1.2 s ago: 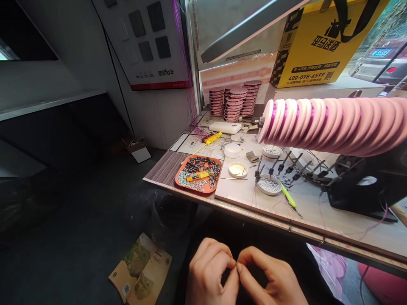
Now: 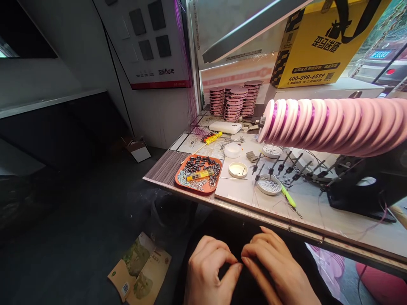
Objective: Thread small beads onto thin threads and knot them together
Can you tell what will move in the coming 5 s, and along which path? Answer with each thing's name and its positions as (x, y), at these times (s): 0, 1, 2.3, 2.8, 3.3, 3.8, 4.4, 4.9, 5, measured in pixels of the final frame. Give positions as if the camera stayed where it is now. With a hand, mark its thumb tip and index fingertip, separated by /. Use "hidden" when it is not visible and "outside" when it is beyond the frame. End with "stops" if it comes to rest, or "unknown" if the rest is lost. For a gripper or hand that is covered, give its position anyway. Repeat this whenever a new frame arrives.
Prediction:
yellow lighter: (200, 175) (200, 175) (200, 175) (200, 175) (200, 175) (200, 175) (200, 175) (186, 184) (186, 182)
left hand: (232, 260)/(236, 272) (240, 265)/(245, 261) (233, 262)/(241, 271) (238, 263)/(240, 272) (238, 258)/(242, 273) (237, 254)/(239, 275) (230, 250)/(233, 263) (177, 225)/(180, 235) (171, 227)/(173, 238)
right hand: (251, 256)/(246, 263) (248, 257)/(247, 265) (247, 262)/(248, 271) (244, 255)/(243, 267) (245, 250)/(244, 263) (241, 255)/(242, 269) (248, 246)/(245, 251) (202, 181)/(197, 184) (198, 179)/(194, 181)

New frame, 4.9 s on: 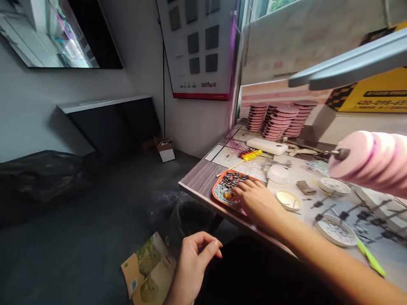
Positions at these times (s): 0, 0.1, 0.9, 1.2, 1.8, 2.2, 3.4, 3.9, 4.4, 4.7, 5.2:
yellow lighter: (229, 196) (229, 193) (199, 253) (200, 254) (201, 251) (238, 194) (249, 195) stops
left hand: (221, 238)/(222, 251) (213, 238)/(214, 251) (192, 253)/(195, 262) (192, 253)/(194, 262) (193, 252)/(195, 262) (195, 246)/(196, 257) (282, 276)/(274, 281) (251, 273)/(247, 276) (245, 273)/(243, 278) (250, 280)/(251, 289) (246, 283)/(251, 290)
right hand: (244, 195)/(237, 197) (239, 192)/(233, 193) (200, 240)/(204, 267) (199, 240)/(203, 266) (199, 241)/(202, 263) (238, 206)/(235, 207) (358, 289)/(327, 285) outside (257, 286)/(254, 298) (261, 286)/(256, 289) (261, 289)/(255, 292)

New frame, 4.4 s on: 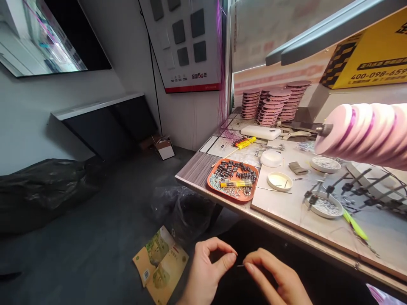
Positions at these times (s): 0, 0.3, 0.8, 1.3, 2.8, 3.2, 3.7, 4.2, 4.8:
thin thread with small black stem: (240, 266) (243, 262) (244, 264) (242, 264) hidden hidden hidden (245, 262) (248, 259)
left hand: (237, 253)/(236, 257) (242, 259)/(243, 266) (239, 262)/(243, 268) (235, 261)/(240, 269) (233, 260)/(237, 270) (233, 260)/(237, 271) (236, 262)/(238, 270) (234, 248)/(239, 263) (243, 263)/(243, 262)
right hand: (247, 263)/(246, 274) (251, 262)/(247, 266) (251, 265)/(246, 269) (250, 266)/(245, 270) (250, 265)/(246, 267) (251, 263)/(246, 269) (249, 261)/(249, 274) (255, 256)/(254, 269) (258, 254)/(258, 265)

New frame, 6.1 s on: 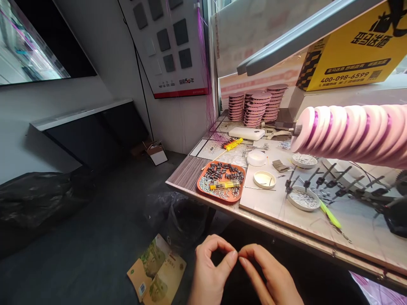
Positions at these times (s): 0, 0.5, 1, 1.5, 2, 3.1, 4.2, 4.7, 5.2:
thin thread with small black stem: (240, 253) (239, 251) (239, 252) (238, 253) (238, 255) (238, 256) (250, 248) hidden hidden
left hand: (235, 251)/(235, 259) (235, 246)/(235, 255) (238, 246)/(237, 258) (243, 251)/(240, 261) (235, 249)/(233, 261) (233, 254)/(235, 259) (241, 223)/(245, 232) (244, 247)/(243, 260) (243, 242)/(241, 263)
right hand: (244, 260)/(240, 264) (247, 257)/(244, 255) (247, 259)/(243, 259) (248, 259)/(244, 258) (246, 259)/(243, 257) (244, 262)/(242, 263) (256, 247)/(256, 259) (250, 252)/(249, 262) (251, 251)/(250, 265)

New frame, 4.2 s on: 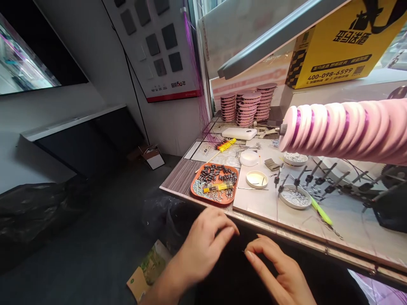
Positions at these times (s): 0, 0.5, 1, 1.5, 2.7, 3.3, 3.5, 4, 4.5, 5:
thin thread with small black stem: (243, 252) hidden hidden hidden (238, 252) (248, 245) (246, 247) (243, 249) stops
small silver bead: hidden hidden hidden hidden hidden hidden (232, 240) (237, 248) (236, 246) (239, 249)
left hand: (233, 227)/(238, 235) (237, 251)/(236, 265) (236, 246)/(235, 268) (237, 246)/(237, 266) (216, 192)/(221, 193) (233, 212)/(227, 212) (238, 245)/(222, 235) (241, 251)/(222, 246) (236, 248)/(222, 247) (237, 250)/(225, 251)
right hand: (249, 251)/(249, 263) (244, 255)/(243, 266) (244, 255)/(244, 268) (245, 254)/(244, 267) (248, 253)/(248, 264) (258, 248)/(256, 256) (257, 250)/(256, 258) (253, 253)/(251, 260) (252, 257)/(251, 261) (250, 257)/(248, 261)

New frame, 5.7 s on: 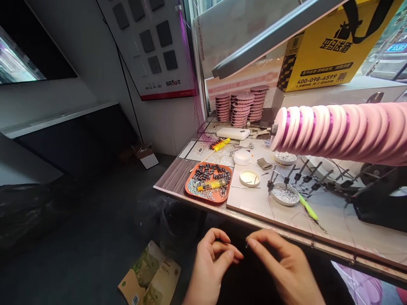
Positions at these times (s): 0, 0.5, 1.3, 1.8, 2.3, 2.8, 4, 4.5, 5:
left hand: (237, 249)/(230, 246) (246, 253)/(257, 247) (243, 244)/(245, 248) (235, 240)/(245, 245) (234, 236)/(244, 241) unknown
right hand: (251, 236)/(250, 248) (254, 208)/(257, 220) (284, 214)/(295, 228) (319, 221)/(327, 232) (320, 222)/(330, 230) (271, 235)/(268, 246) (258, 230)/(261, 245) (252, 232)/(258, 244) (255, 226)/(263, 239)

